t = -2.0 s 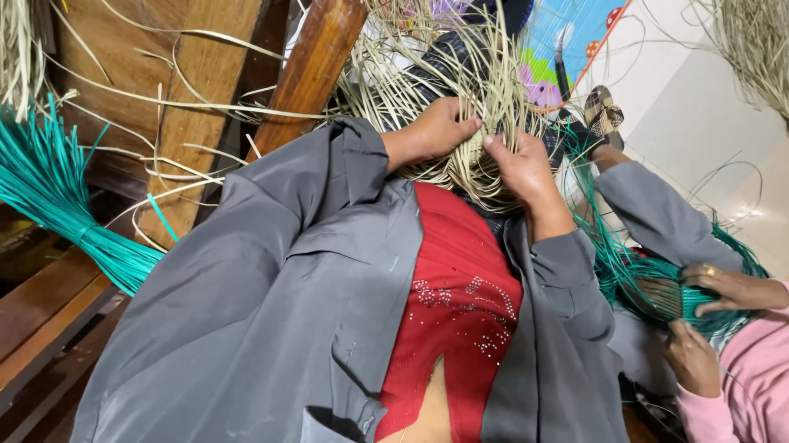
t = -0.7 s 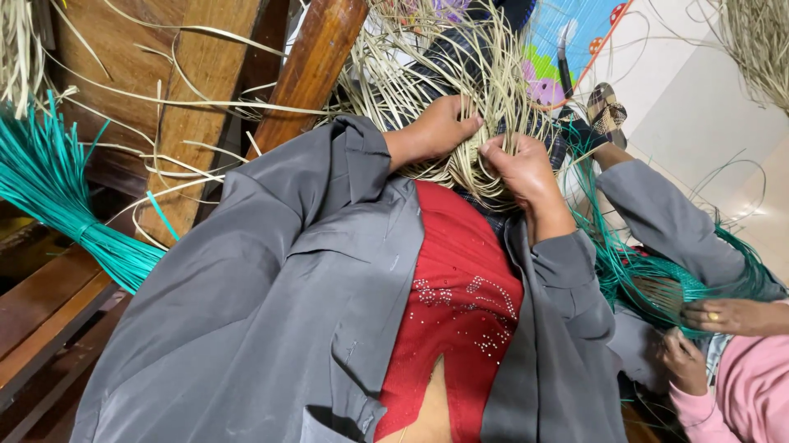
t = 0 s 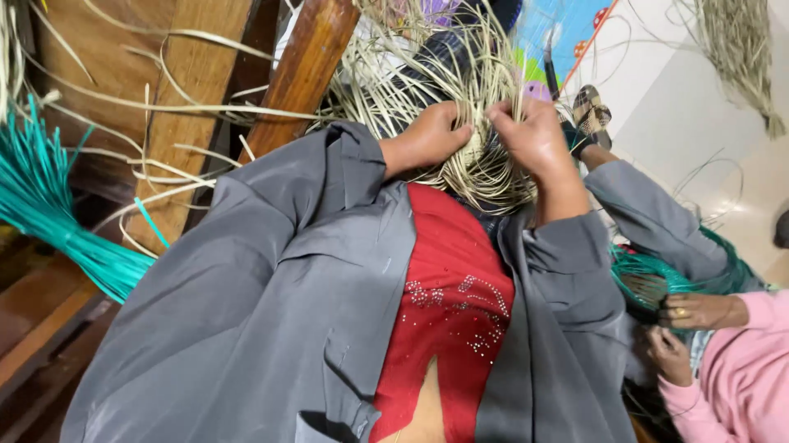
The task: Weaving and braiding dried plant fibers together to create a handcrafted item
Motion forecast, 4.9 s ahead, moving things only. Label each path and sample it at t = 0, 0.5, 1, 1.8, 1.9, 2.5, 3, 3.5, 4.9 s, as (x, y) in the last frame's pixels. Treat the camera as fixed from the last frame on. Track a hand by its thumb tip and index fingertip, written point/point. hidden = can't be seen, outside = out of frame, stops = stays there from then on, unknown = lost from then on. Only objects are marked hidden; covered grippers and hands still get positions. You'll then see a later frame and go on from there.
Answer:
left hand: (468, 131)/(469, 128) (471, 133)/(473, 128) (469, 131)/(467, 131) (465, 138)/(465, 136) (463, 136)/(465, 134) (462, 129)/(456, 131) (463, 125)/(458, 127) (448, 3)/(440, 18) (484, 127)/(482, 128)
right hand: (495, 112)/(497, 113) (488, 115)/(494, 115) (485, 148)/(492, 141) (741, 198)/(759, 168) (739, 217)/(742, 209) (515, 165)/(546, 135) (460, 172)/(477, 173) (461, 176)/(475, 181) (497, 129)/(498, 119)

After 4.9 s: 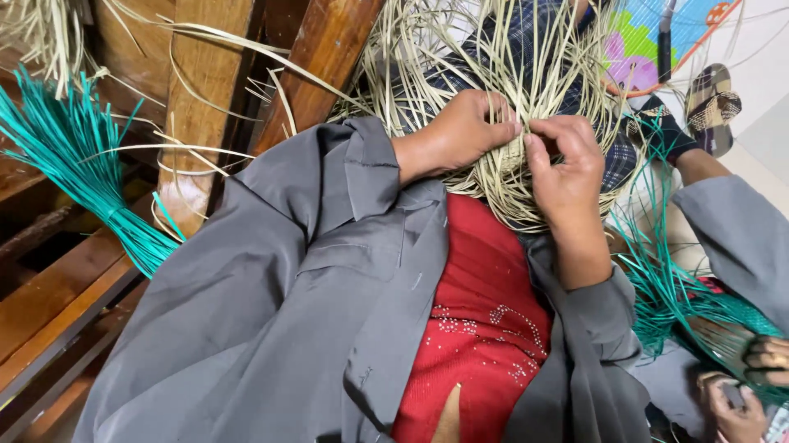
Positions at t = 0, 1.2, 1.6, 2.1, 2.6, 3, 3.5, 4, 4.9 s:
partly woven straw piece: (508, 148) (508, 151) (508, 152) (509, 140) (512, 130) (511, 120) (498, 143) stops
straw bundle with yellow tie: (43, 27) (43, 27) (43, 27) (43, 27) (43, 27) (43, 27) (43, 27) (43, 27) outside
left hand: (515, 130)/(514, 131) (509, 125)/(509, 127) (509, 123)/(507, 124) (452, 150)/(442, 142) (304, 175)/(284, 160) (136, 148)/(82, 126) outside (62, 47)/(39, 45) outside
right hand: (528, 135)/(530, 124) (535, 136)/(527, 126) (539, 152)/(530, 146) (525, 163)/(515, 157) (525, 172)/(518, 166) (524, 176)/(524, 168) (542, 173)/(554, 148) (566, 184)/(571, 164) (574, 183)/(577, 171)

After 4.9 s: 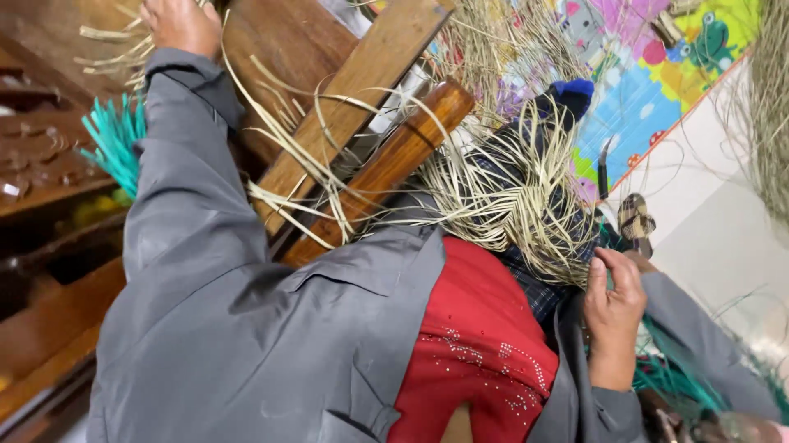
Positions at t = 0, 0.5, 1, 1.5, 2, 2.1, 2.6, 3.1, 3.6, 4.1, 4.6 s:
straw bundle with yellow tie: (133, 43) outside outside outside outside (519, 191) (422, 85) (407, 82) (395, 75) (424, 82) (483, 97)
single straw strand: hidden hidden hidden hidden hidden hidden hidden (540, 161) (680, 178) (788, 289) outside
left hand: (206, 2)/outside (243, 9)/outside outside (581, 48)/(595, 51) (357, 119)/(333, 68) (211, 147)/(195, 30) (171, 36)/(156, 25) (185, 52)/(168, 47) (175, 54)/(157, 52) unknown
right hand: (599, 262)/(601, 252) (610, 281)/(615, 271) (607, 268)/(611, 259) (601, 223)/(740, 208) (583, 204)/(639, 156) (569, 189)/(589, 156) (529, 169)/(532, 161) (539, 168)/(547, 168) (734, 211)/(743, 214) outside/(788, 299) outside

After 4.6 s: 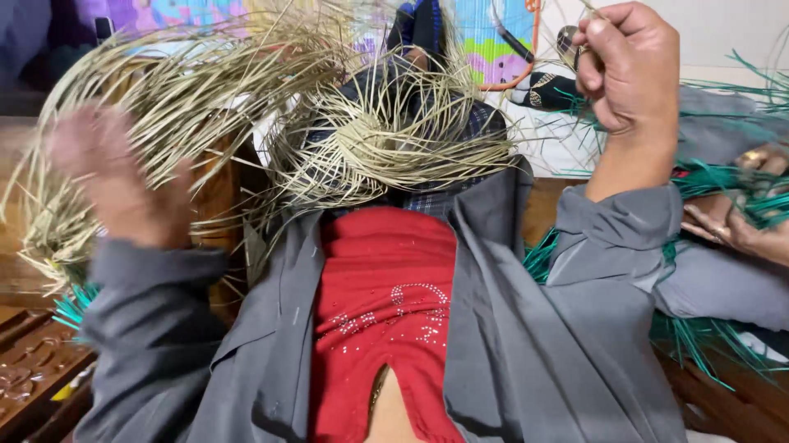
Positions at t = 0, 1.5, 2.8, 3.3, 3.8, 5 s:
single straw strand: (589, 12) (417, 191) (255, 203) (375, 176) (398, 178) (399, 183)
left hand: (171, 154)/(124, 106) (418, 199)/(406, 194) (225, 237)/(223, 261) (375, 189)/(372, 200) (384, 192)/(380, 206) (381, 184)/(367, 186)
right hand: (596, 24)/(597, 20) (420, 193)/(420, 186) (710, 97)/(704, 103) (378, 188)/(364, 164) (414, 160)/(410, 160) (416, 189)/(413, 190)

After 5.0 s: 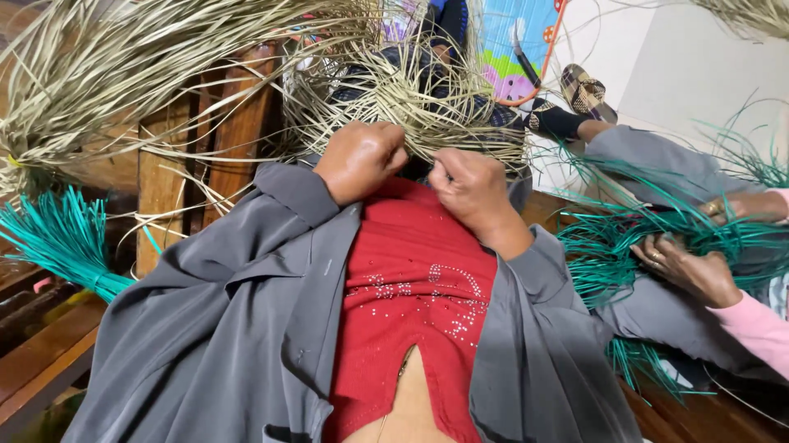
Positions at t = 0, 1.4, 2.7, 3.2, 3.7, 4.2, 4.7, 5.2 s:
single straw strand: (422, 153) (429, 152) hidden hidden hidden (408, 132) (417, 132) (459, 120)
right hand: (438, 163)/(435, 163) (443, 163)/(440, 162) (500, 155)/(503, 156) unknown

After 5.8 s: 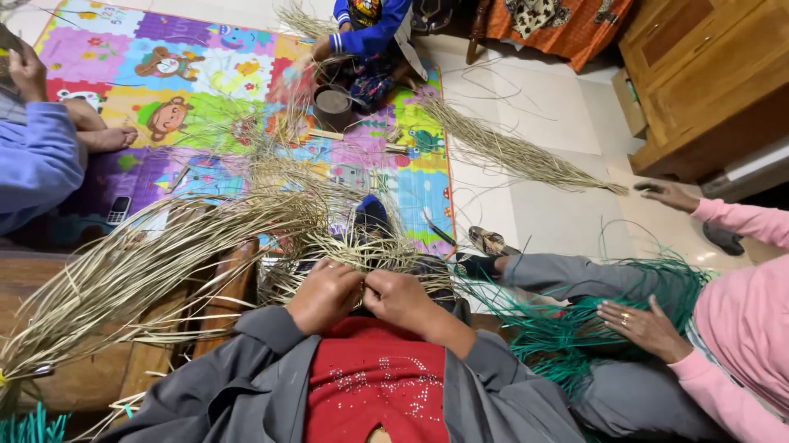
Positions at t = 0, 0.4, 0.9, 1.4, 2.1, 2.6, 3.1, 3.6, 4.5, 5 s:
single straw strand: (364, 283) (362, 289) (352, 279) (340, 270) (343, 282) (331, 283) (359, 276) (356, 278) (342, 273) (492, 266)
left hand: (359, 290)/(360, 284) (356, 296)/(353, 292) (304, 263)/(303, 262) (244, 259)/(244, 254) (207, 246)/(204, 242) (164, 253)/(163, 253) (352, 281)/(354, 276) (333, 275)/(332, 275) (187, 246)/(188, 244) (286, 258)/(285, 254)
right hand: (366, 290)/(374, 293) (365, 296)/(373, 295) (389, 300)/(389, 301) (429, 301)/(426, 304) (460, 299)/(457, 299) (462, 305)/(459, 304) (364, 281)/(369, 282) (374, 288)/(376, 291) (463, 280)/(462, 281) (429, 254)/(429, 232)

